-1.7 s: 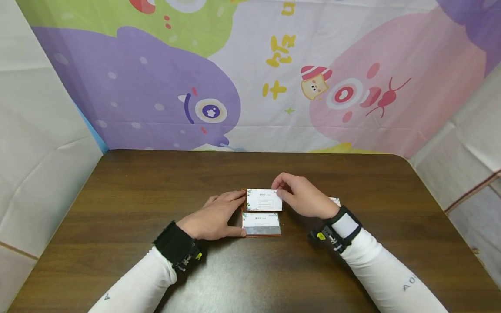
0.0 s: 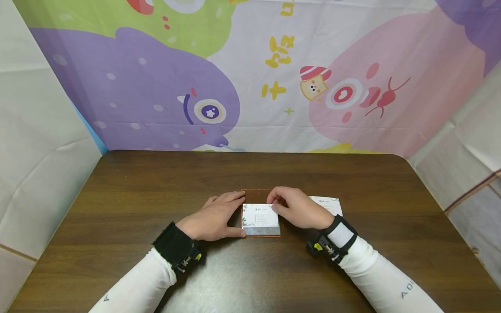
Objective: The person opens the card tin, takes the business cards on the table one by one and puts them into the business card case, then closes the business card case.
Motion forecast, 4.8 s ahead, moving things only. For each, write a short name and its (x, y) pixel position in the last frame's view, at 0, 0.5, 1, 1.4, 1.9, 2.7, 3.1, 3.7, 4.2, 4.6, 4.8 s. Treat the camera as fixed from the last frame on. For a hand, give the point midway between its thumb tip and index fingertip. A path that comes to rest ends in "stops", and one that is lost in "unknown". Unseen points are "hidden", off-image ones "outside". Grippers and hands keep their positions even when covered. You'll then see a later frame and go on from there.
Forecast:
right hand: (267, 203) (267, 207) (267, 210) (267, 211) (267, 212) (268, 210) (272, 208) (283, 205) (294, 203) (302, 201) (304, 201)

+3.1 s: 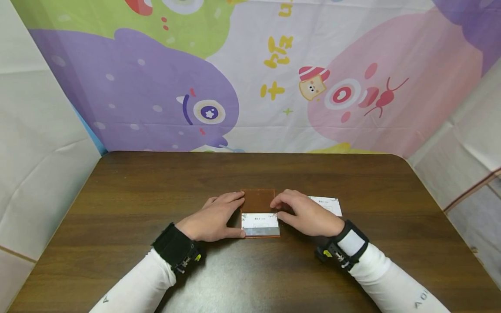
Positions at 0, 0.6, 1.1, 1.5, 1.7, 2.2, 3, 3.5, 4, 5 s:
white floral business card: (327, 205) (327, 205) (327, 205) (327, 205) (327, 205) (327, 205) (328, 207) (328, 206) (326, 204) (318, 200)
right hand: (271, 209) (282, 206) (293, 203) (301, 201) (304, 201) (313, 200) (324, 204) (324, 203) (324, 199) (320, 189)

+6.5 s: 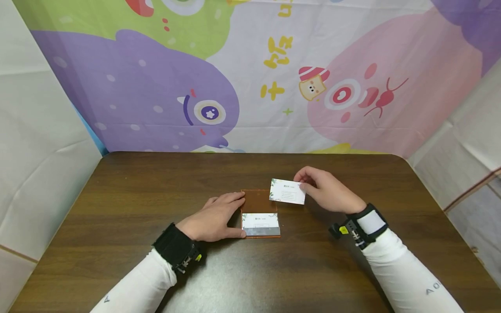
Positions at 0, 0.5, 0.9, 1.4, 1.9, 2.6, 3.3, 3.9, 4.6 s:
white floral business card: (287, 191) (277, 194) (270, 195) (263, 201) (261, 204) (260, 209) (260, 215) (260, 219) (260, 220)
right hand: (293, 183) (283, 184) (276, 186) (269, 190) (267, 193) (267, 198) (266, 203) (266, 207) (266, 210)

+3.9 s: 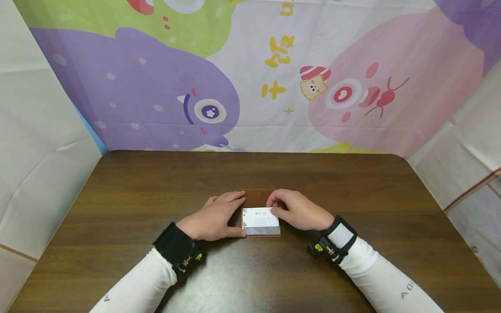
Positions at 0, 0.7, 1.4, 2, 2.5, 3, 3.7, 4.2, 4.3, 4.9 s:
right hand: (267, 206) (267, 209) (267, 211) (270, 211) (274, 216) (274, 219) (275, 221) (274, 221) (274, 221) (276, 213)

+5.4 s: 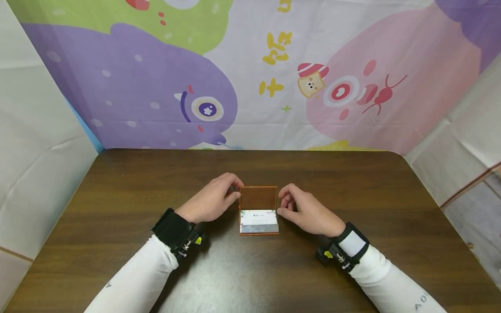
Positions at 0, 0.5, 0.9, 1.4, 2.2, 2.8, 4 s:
left hand: (240, 189) (240, 193) (239, 198) (239, 202) (241, 210) (243, 215) (244, 218)
right hand: (275, 202) (274, 199) (274, 202) (274, 204) (272, 211) (271, 214) (269, 216)

